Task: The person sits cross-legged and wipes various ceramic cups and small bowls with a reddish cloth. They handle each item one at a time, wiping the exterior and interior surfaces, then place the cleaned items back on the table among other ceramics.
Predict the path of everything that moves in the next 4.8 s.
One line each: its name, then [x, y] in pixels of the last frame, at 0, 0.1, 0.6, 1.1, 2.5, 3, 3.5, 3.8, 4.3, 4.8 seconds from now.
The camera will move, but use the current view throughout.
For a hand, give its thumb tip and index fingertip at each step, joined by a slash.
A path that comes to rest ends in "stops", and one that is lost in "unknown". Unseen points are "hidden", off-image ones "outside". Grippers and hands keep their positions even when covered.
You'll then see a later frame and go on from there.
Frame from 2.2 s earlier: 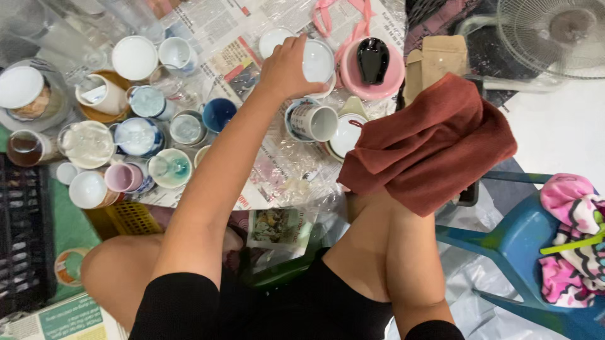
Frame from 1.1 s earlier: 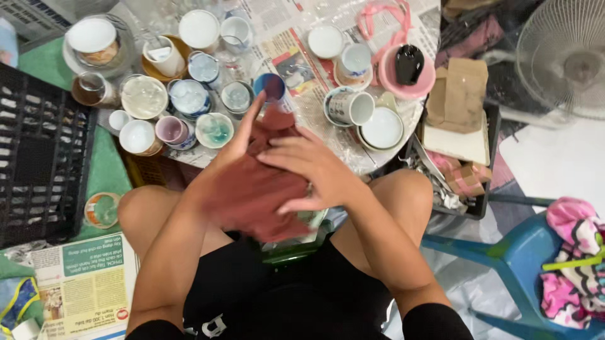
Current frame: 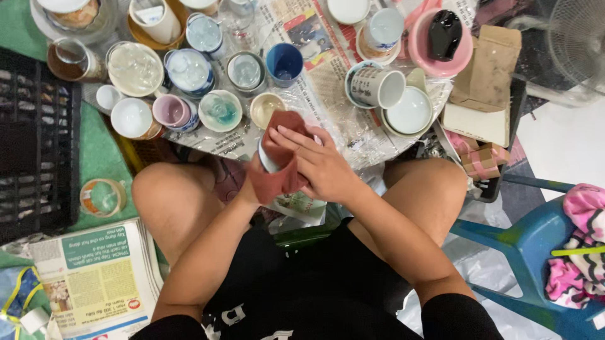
reddish-brown cloth: [282, 159] [283, 160] [279, 150] [280, 153] [319, 188] [312, 145] [290, 149] [287, 150] [307, 153] [309, 157]
blue and white ceramic lid: [274, 156] [275, 161] [268, 168] [265, 168] [293, 167] [269, 133] [266, 138] [270, 141] [290, 144] [294, 151]
left hand: [286, 163]/[290, 141] [293, 169]/[296, 145] [262, 207]/[280, 142] [264, 205]/[285, 137] [281, 172]/[286, 163] [251, 143]/[254, 126] [258, 145]/[249, 139] [233, 139]/[241, 140] [241, 136]/[248, 125] [295, 166]/[290, 149]
right hand: [292, 176]/[286, 159] [287, 179]/[272, 154] [289, 183]/[288, 178] [286, 204]/[271, 186] [312, 176]/[315, 162] [324, 170]/[285, 124] [311, 150]/[308, 134] [310, 147]/[307, 137] [328, 144]/[321, 117] [318, 150]/[312, 131]

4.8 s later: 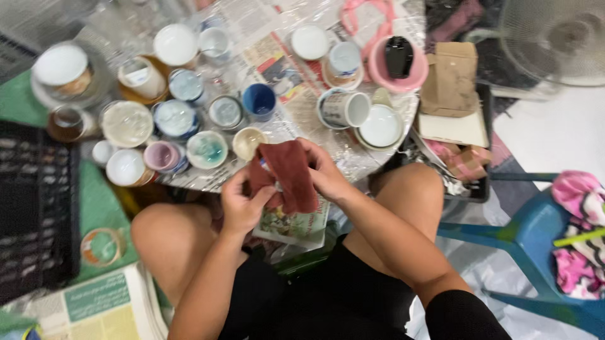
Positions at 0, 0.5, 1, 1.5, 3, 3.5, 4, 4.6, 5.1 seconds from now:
reddish-brown cloth: [286, 176] [282, 175] [293, 173] [292, 164] [301, 145] [309, 168] [331, 162] [389, 134] [398, 127]
blue and white ceramic lid: [271, 173] [261, 172] [272, 177] [271, 166] [303, 138] [289, 186] [211, 162] [250, 143] [247, 143]
left hand: [274, 187]/[267, 172] [238, 169]/[251, 161] [285, 198]/[279, 176] [266, 184]/[272, 169] [250, 175]/[249, 152] [298, 212]/[267, 159] [207, 167]/[196, 127] [270, 157]/[246, 118] [271, 158]/[247, 120]
right hand: [292, 168]/[285, 152] [288, 162]/[275, 150] [298, 165]/[302, 167] [304, 147]/[291, 143] [329, 115]/[313, 110] [298, 151]/[287, 145] [353, 129]/[339, 127] [434, 105]/[411, 89] [443, 105]/[419, 86]

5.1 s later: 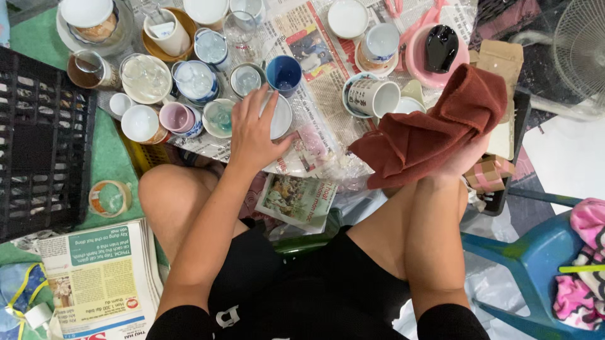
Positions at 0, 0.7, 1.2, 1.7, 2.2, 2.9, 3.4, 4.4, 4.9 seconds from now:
reddish-brown cloth: [433, 129] [451, 132] [445, 131] [347, 118] [282, 179] [332, 138] [316, 184] [287, 154] [302, 153]
tall white cup with black characters: [374, 97] [378, 101] [362, 93] [258, 153] [259, 163] [264, 163] [260, 178] [243, 179] [227, 161]
left hand: [292, 136]/[275, 92] [375, 126]/[378, 76] [366, 122]/[351, 77] [252, 163]/[267, 125] [276, 171]/[262, 138] [245, 176]/[265, 135] [231, 191]/[274, 145] [194, 179]/[258, 146] [181, 161]/[238, 126]
right hand: [490, 116]/[468, 89] [510, 117]/[499, 94] [500, 119]/[489, 91] [396, 97]/[370, 80] [308, 191]/[307, 184] [335, 150]/[346, 117] [351, 166]/[348, 155] [292, 184]/[290, 141] [327, 161]/[330, 144]

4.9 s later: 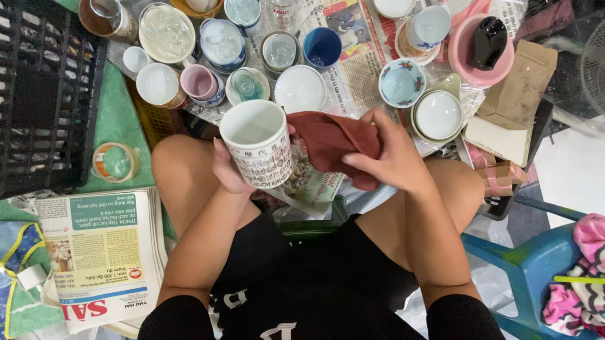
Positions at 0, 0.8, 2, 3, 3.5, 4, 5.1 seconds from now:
reddish-brown cloth: [336, 144] [368, 173] [289, 164] [297, 148] [288, 136] [292, 144] [296, 138]
tall white cup with black characters: [257, 144] [276, 141] [309, 124] [297, 141] [298, 132] [300, 130] [312, 134]
left hand: [210, 139]/[270, 106] [236, 130]/[288, 115] [314, 177]/[330, 147] [303, 185]/[274, 117] [311, 171]/[298, 129] [288, 173]/[293, 134] [319, 177]/[315, 145]
right hand: [358, 155]/[362, 137] [422, 152]/[389, 137] [312, 179]/[336, 113] [311, 195]/[338, 150] [304, 180]/[323, 118] [306, 176]/[335, 122] [329, 172]/[332, 108]

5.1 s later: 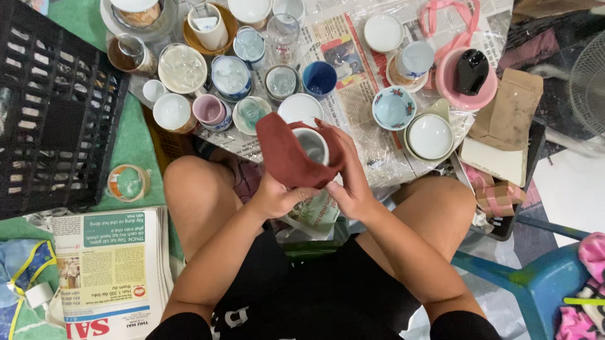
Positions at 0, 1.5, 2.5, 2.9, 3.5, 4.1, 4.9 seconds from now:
reddish-brown cloth: [293, 157] [314, 162] [304, 166] [305, 166] [305, 170] [306, 171] [301, 167]
tall white cup with black characters: [308, 153] [330, 158] [327, 168] [330, 157] [323, 154] [335, 152] [319, 152]
left hand: [316, 194]/[311, 164] [326, 197]/[324, 168] [320, 186]/[313, 147] [304, 174]/[302, 167] [320, 205]/[313, 165] [296, 174]/[300, 162] [309, 194]/[306, 155]
right hand: [323, 185]/[324, 130] [351, 166]/[329, 144] [328, 198]/[331, 142] [347, 183]/[334, 151] [339, 178]/[328, 150] [343, 180]/[337, 152] [323, 188]/[338, 132]

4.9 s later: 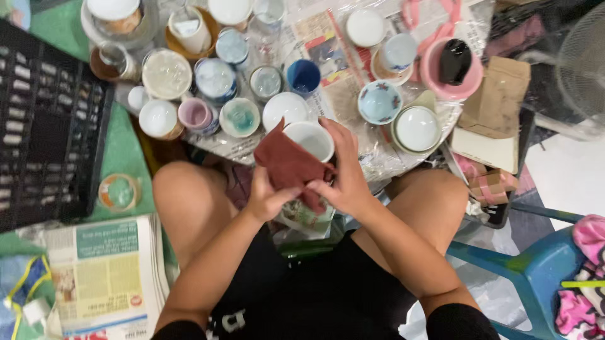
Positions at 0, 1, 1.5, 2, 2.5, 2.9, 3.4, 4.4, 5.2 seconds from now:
reddish-brown cloth: [291, 165] [286, 164] [272, 190] [294, 157] [329, 217] [321, 178] [326, 176] [316, 164] [281, 146]
tall white cup with black characters: [308, 148] [300, 164] [296, 172] [323, 127] [347, 87] [328, 30] [311, 29] [309, 37] [309, 37]
small cream ceramic lid: [365, 28] [365, 28] [365, 28] [365, 28] [365, 28] [365, 28] [365, 28] [355, 1] [295, 184]
left hand: [300, 191]/[296, 152] [309, 192]/[279, 148] [287, 167]/[291, 142] [305, 175]/[280, 137] [320, 204]/[329, 186] [311, 178]/[320, 160] [314, 176]/[325, 162] [301, 160]/[311, 140] [242, 160]/[294, 145]
right hand: [313, 185]/[326, 128] [320, 172]/[315, 175] [304, 198]/[300, 184] [323, 163]/[312, 162] [368, 93]/[375, 84] [333, 38]/[335, 31] [321, 43]/[318, 33] [363, 22]/[361, 2] [312, 166]/[300, 161]

